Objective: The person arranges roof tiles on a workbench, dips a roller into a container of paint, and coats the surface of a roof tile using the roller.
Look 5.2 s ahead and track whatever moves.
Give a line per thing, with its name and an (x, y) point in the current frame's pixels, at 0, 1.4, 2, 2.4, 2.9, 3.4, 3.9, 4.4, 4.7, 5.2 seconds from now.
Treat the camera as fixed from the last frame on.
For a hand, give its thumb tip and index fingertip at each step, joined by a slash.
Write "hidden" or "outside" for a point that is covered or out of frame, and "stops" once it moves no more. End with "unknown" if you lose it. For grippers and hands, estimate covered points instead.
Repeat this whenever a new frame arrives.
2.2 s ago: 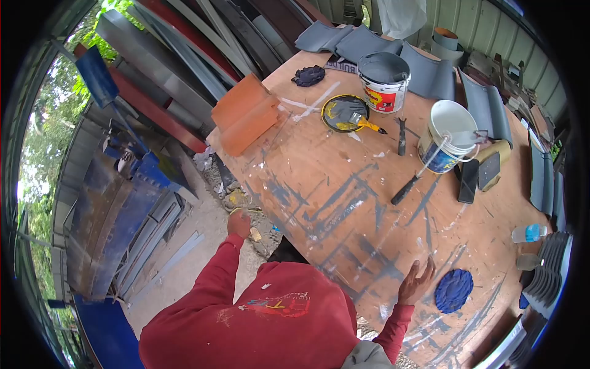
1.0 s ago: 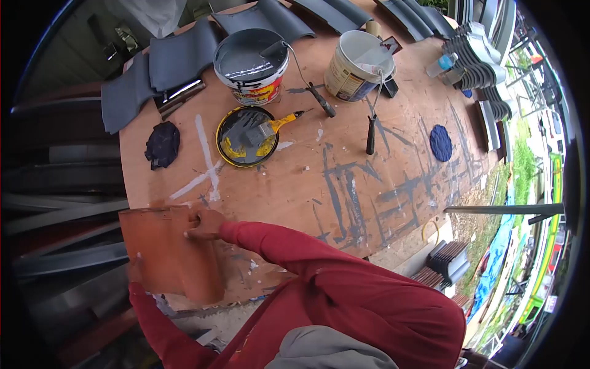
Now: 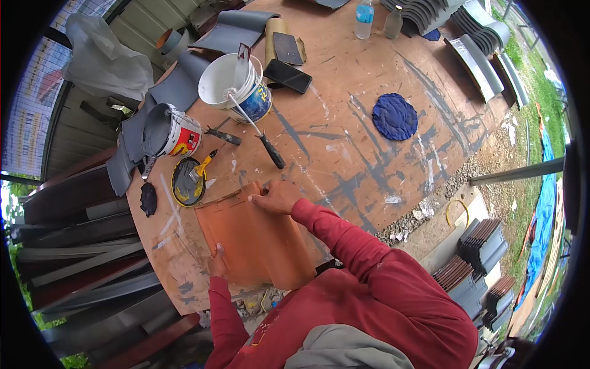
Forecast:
terracotta roof tile: (254, 240) (280, 228) (279, 234) (281, 234) (276, 232) (273, 237) (280, 242) (371, 183) (370, 146) (368, 132)
stack of terracotta roof tiles: (257, 240) (273, 237) (269, 240) (270, 240) (268, 237) (274, 234) (281, 233) (367, 182) (363, 152) (361, 148)
round blue cloth: (395, 117) (409, 113) (355, 101) (472, 126) (454, 138) (445, 137) stops
left hand: (221, 243)/(222, 247) (233, 250)/(234, 252) (232, 249)/(230, 251) (232, 251)/(230, 254) (232, 250)/(232, 252) (232, 253)/(238, 250) (245, 253)/(247, 253) (335, 203)/(334, 215) (327, 163)/(325, 176) (326, 156)/(314, 153)
right hand: (250, 200)/(267, 197) (397, 117)/(401, 101) (346, 107)/(340, 96) (466, 110)/(471, 105) (445, 133)/(456, 122) (310, 224)/(318, 207) (310, 208)/(316, 208) (410, 138)/(399, 147) (408, 112)/(399, 122) (398, 121)/(407, 129)

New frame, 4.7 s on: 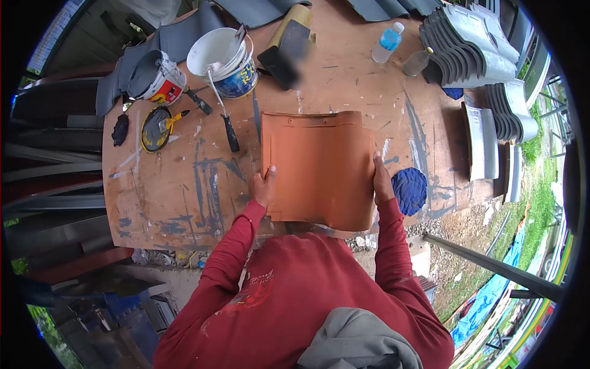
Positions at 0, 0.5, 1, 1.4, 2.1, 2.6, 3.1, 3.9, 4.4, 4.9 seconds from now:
terracotta roof tile: (318, 170) (315, 166) (312, 172) (216, 202) (195, 205) stops
white paint roller with black handle: (224, 111) (224, 111) (224, 111) (224, 111) (224, 111) (242, 67) (218, 47) (212, 50) (218, 30) (211, 45)
left hand: (274, 166)/(271, 175) (272, 161)/(264, 152) (254, 170)/(253, 168) (171, 209)/(176, 210) (154, 215)/(161, 216) stops
right hand: (376, 154)/(365, 158) (358, 159)/(368, 168) (348, 176)/(364, 174) (226, 203)/(245, 190) (226, 136)/(240, 120) (240, 96)/(248, 87) (222, 42)/(228, 35) (214, 41)/(217, 37) (211, 16)/(212, 12) (221, 34)/(224, 31)

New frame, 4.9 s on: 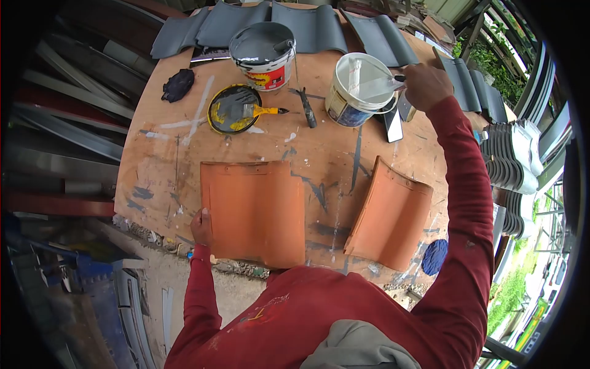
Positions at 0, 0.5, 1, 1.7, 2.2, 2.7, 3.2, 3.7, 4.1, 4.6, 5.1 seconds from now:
white paint roller with black handle: (387, 81) (397, 98) (332, 148) (252, 204) (269, 223) (273, 256) (247, 226) (279, 218) (259, 208) (281, 224) (247, 226)
left hand: (204, 208)/(208, 216) (205, 209)/(210, 211) (183, 212)/(173, 208) stops
right hand: (410, 84)/(410, 82) (416, 123)/(416, 115) (347, 182)/(343, 184) (279, 209)/(281, 204) (304, 233)/(299, 225) (306, 251)/(300, 245) (274, 233)/(287, 236) (309, 224)/(320, 229) (290, 225)/(290, 219) (313, 224)/(311, 216) (273, 220)/(275, 217)

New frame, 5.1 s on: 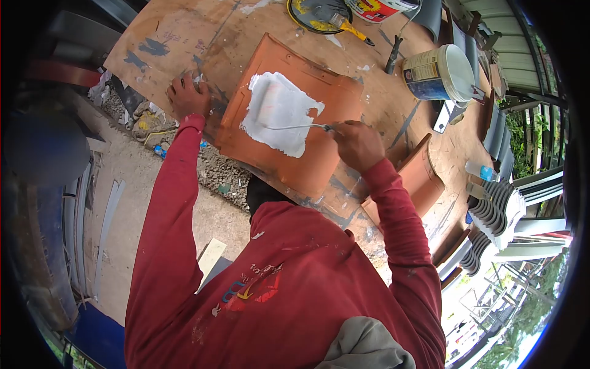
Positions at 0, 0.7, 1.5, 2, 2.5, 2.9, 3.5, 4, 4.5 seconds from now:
white paint roller with black handle: (301, 126) (301, 116) (332, 114) (322, 74) (359, 106) (335, 103) (308, 92) (306, 67) (359, 99)
right hand: (334, 134)/(335, 132) (340, 124)/(340, 121) (363, 122)/(365, 124) (332, 110)/(328, 115) (369, 140)/(367, 149) (351, 135)/(350, 134) (336, 114)/(337, 115) (319, 98)/(311, 111) (368, 131)/(363, 145)

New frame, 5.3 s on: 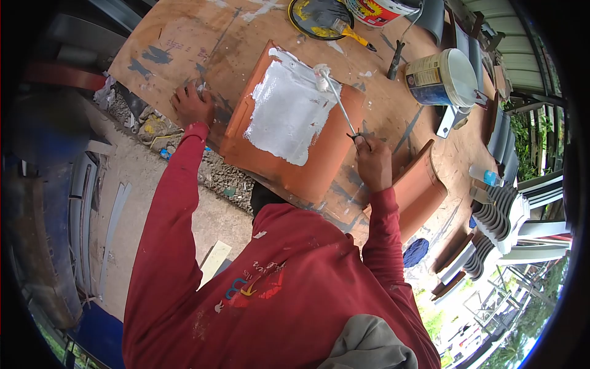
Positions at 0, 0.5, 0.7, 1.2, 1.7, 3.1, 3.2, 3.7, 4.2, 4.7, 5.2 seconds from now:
white paint roller with black handle: (343, 110) (302, 68) (310, 70) (325, 83) (340, 128) (347, 133) (326, 119) (321, 110) (310, 95) (305, 114) (352, 157)
right hand: (360, 136)/(359, 149) (314, 98)/(308, 114) (321, 100)/(312, 110) (335, 116)/(329, 127) (376, 137)/(372, 130) (382, 145)/(379, 139) (360, 130)/(358, 125) (355, 119)/(351, 113) (345, 101)/(343, 94) (344, 127)/(340, 119) (390, 166)/(387, 162)

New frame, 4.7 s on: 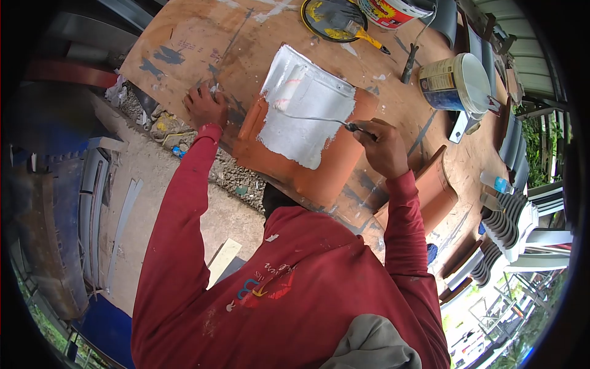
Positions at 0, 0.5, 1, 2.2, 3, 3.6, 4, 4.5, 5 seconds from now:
white paint roller with black handle: (319, 119) (364, 164) (295, 161) (312, 181) (274, 176) (281, 186) (314, 209) (316, 206) (280, 189)
right hand: (357, 132)/(353, 124) (402, 174)/(400, 169) (331, 175)/(328, 170) (343, 199)/(343, 195) (309, 194)/(310, 191) (318, 206)/(318, 202) (347, 228)/(346, 225) (346, 223)/(347, 219) (308, 204)/(312, 200)

